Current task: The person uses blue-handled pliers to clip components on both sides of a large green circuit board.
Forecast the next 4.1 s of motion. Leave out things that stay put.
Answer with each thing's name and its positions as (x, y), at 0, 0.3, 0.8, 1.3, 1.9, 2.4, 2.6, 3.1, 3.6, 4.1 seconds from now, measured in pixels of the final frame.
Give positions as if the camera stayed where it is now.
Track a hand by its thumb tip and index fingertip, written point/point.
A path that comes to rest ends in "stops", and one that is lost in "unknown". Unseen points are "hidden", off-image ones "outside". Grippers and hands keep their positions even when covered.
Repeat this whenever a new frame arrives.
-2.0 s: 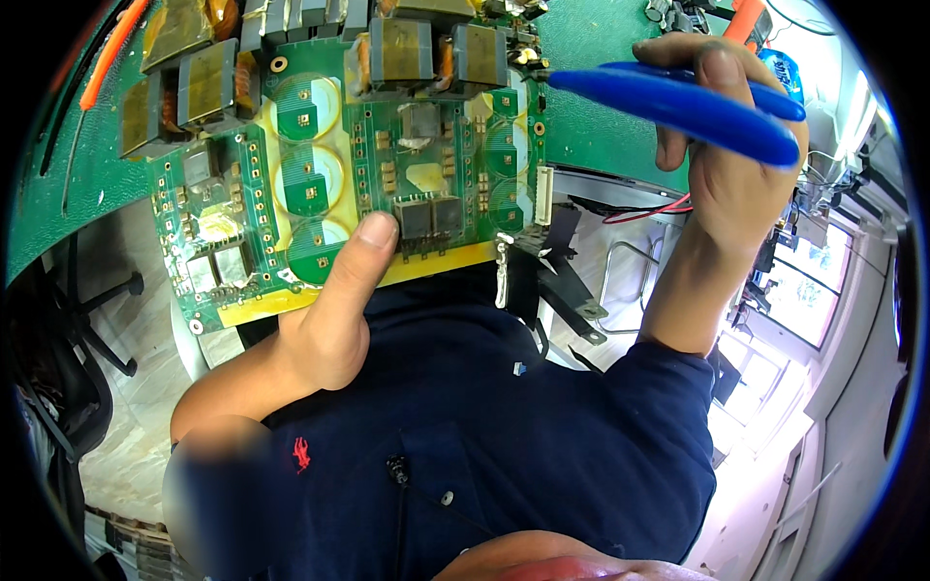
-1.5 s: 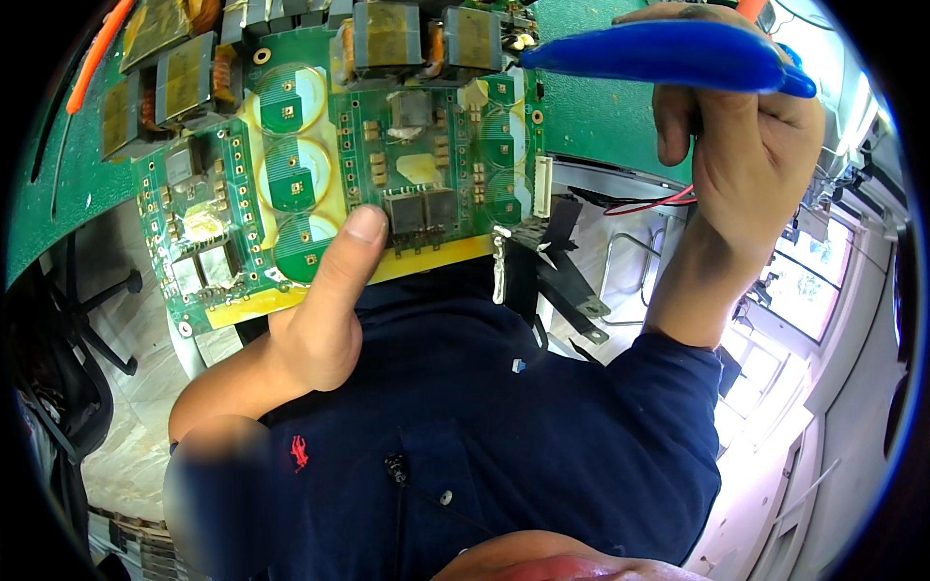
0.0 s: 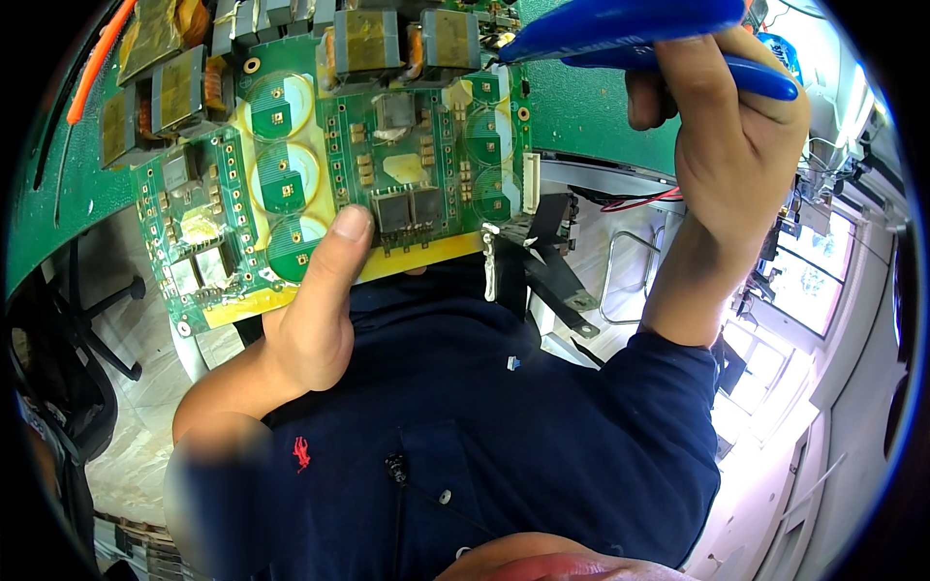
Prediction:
large green circuit board: (327, 99) (316, 105) (332, 94) (331, 95) (331, 97) (317, 106) (319, 109) (301, 131) stops
blue-handled cutting pliers: (603, 35) (584, 34) (598, 52) (604, 60) (604, 66) (617, 77) (596, 66) (592, 100) stops
left hand: (344, 212)/(415, 200) (331, 219)/(389, 199) (353, 219)/(378, 186) (352, 219)/(373, 188) (320, 226)/(369, 190) (315, 236)/(364, 193) (327, 241)/(372, 205) (305, 254)/(350, 225) (298, 250)/(349, 226) (294, 251)/(347, 230)
right hand: outside/(622, 31) outside/(631, 19) (679, 64)/(608, 56) (685, 77)/(617, 63) (672, 76)/(618, 64) (625, 104)/(624, 81) (617, 104)/(618, 86) (594, 133)/(601, 109) stops

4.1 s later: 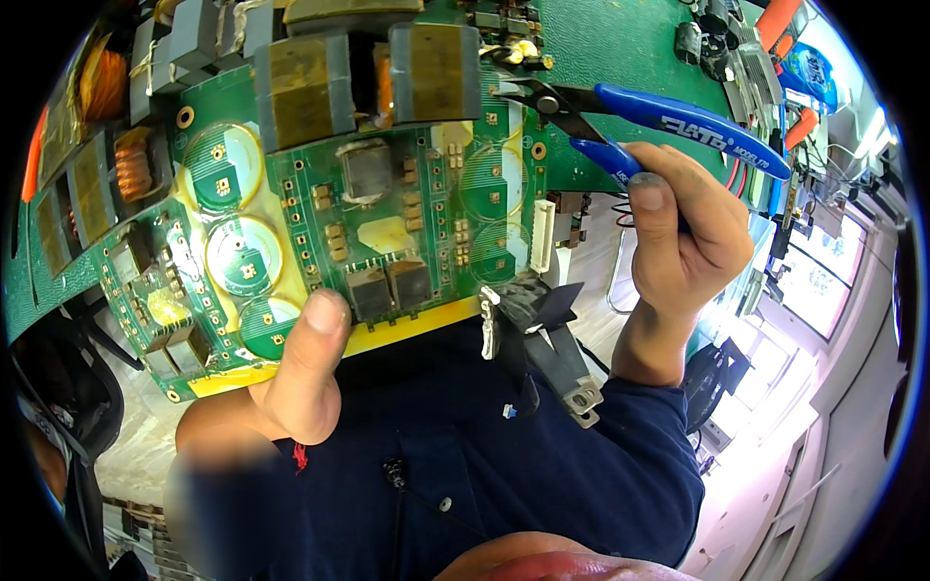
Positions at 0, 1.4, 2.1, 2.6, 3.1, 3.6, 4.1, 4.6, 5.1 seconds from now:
large green circuit board: (272, 160) (276, 155) (271, 153) (264, 152) (277, 145) (266, 150) (255, 155) (240, 191) (228, 229)
blue-handled cutting pliers: (618, 125) (621, 173) (588, 145) (584, 148) (641, 159) (639, 96) (638, 108) (630, 161) (600, 139)
left hand: (273, 300)/(333, 263) (276, 303)/(328, 259) (290, 306)/(330, 259) (275, 300)/(329, 250) (297, 300)/(336, 234) (280, 296)/(327, 232) (275, 304)/(314, 244) (262, 319)/(315, 273) (237, 327)/(295, 295)
right hand: (623, 171)/(635, 147) (604, 182)/(631, 137) (638, 151)/(637, 98) (594, 228)/(635, 82) (683, 245)/(680, 144) (723, 97)/(703, 72) (652, 179)/(693, 83) (716, 306)/(798, 120) (688, 285)/(767, 99)

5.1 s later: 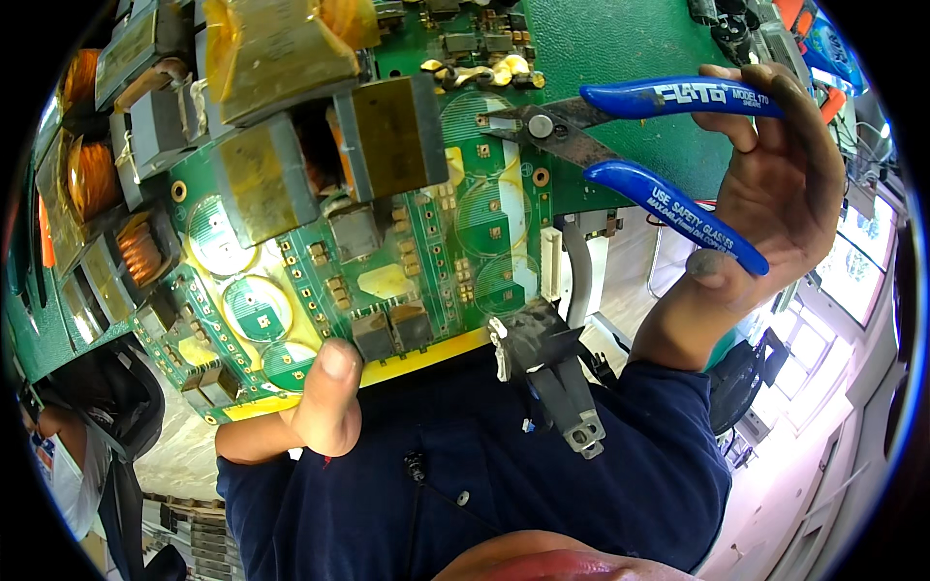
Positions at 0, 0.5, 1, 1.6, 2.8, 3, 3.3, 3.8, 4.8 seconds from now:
large green circuit board: (254, 244) (249, 251) (245, 258) (237, 271) (234, 268) (234, 266) (237, 262) (243, 258) (257, 249)
blue-handled cutting pliers: (610, 138) (620, 137) (605, 140) (603, 153) (603, 158) (603, 159) (601, 157) (608, 153) (603, 159)
left hand: (269, 336)/(325, 301) (269, 340)/(326, 302) (267, 346)/(323, 306) (268, 360)/(324, 315) stops
right hand: (705, 300)/(790, 81) (745, 338)/(808, 77) (802, 271)/(784, 69) (730, 289)/(774, 84) (717, 299)/(783, 105) (705, 282)/(782, 105) (710, 271)/(780, 107) (738, 269)/(775, 100) unknown

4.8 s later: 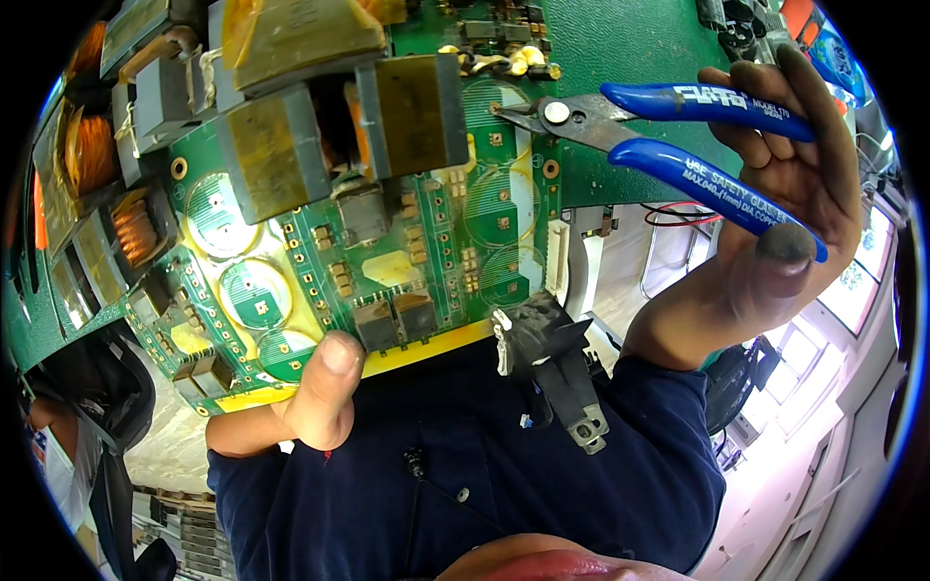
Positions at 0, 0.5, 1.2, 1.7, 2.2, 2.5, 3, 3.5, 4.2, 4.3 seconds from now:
blue-handled cutting pliers: (629, 147) (628, 149) (635, 140) (633, 142) (631, 144) (668, 130) (730, 137) (731, 138) (634, 106) (627, 100)

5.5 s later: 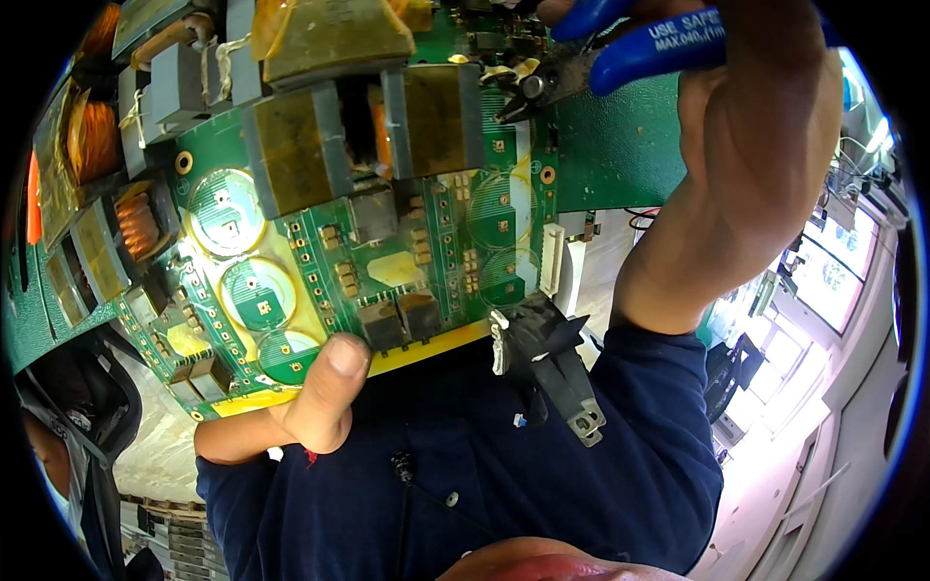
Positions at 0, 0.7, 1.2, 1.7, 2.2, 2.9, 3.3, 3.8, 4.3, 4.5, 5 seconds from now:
large green circuit board: hidden (284, 214) (285, 216) (283, 220) (286, 219) (256, 209) (244, 204) (258, 181) (258, 192) (257, 193) (275, 198)
blue-handled cutting pliers: (610, 44) (614, 41) (625, 58) (621, 60) (625, 77) (712, 176) (717, 116) (696, 123) (707, 199) (708, 226) (664, 170)
right hand: (771, 23)/outside (778, 42)/outside (812, 100)/outside (819, 133)/(762, 15) (834, 163)/(783, 24) (801, 199)/(819, 133) (783, 168)/(831, 146) (703, 178)/(717, 152) (716, 224)/(750, 211) (745, 234)/(783, 219) (702, 175)/(730, 137)

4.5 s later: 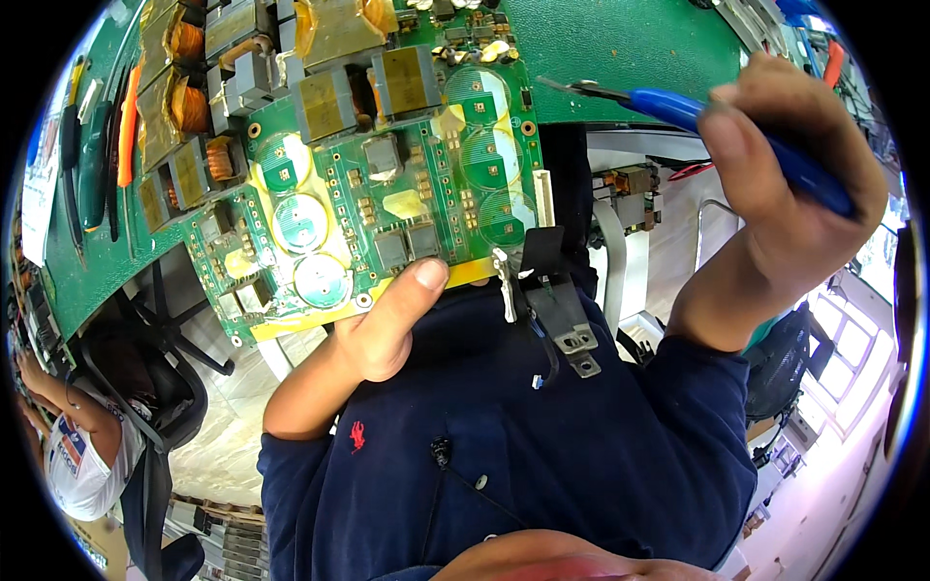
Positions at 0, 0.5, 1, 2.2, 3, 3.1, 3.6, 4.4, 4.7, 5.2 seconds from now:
large green circuit board: (307, 150) (319, 150) (338, 150) (346, 141) (350, 140) (349, 140) (350, 139) (335, 160) (328, 160) (323, 171)
blue-handled cutting pliers: (676, 110) (591, 58) (550, 43) (580, 51) (583, 87) (583, 89) (606, 118) (695, 66) (692, 32) (655, 43)
left hand: (425, 266)/(449, 232) (438, 267)/(484, 254) (457, 267)/(499, 261) (457, 261)/(495, 248) (459, 261)/(497, 252) (460, 261)/(498, 251) (463, 262)/(494, 249) (457, 275)/(490, 269) (449, 270)/(475, 253) (451, 282)/(474, 250)
right hand: (717, 110)/(742, 79) (619, 47)/(636, 15) (583, 17)/outside outside (600, 33)/(632, 22) (602, 37)/(628, 19) (656, 81)/(672, 70) (824, 131)/(766, 60) (811, 116)/(741, 30) (681, 73)/(680, 28)

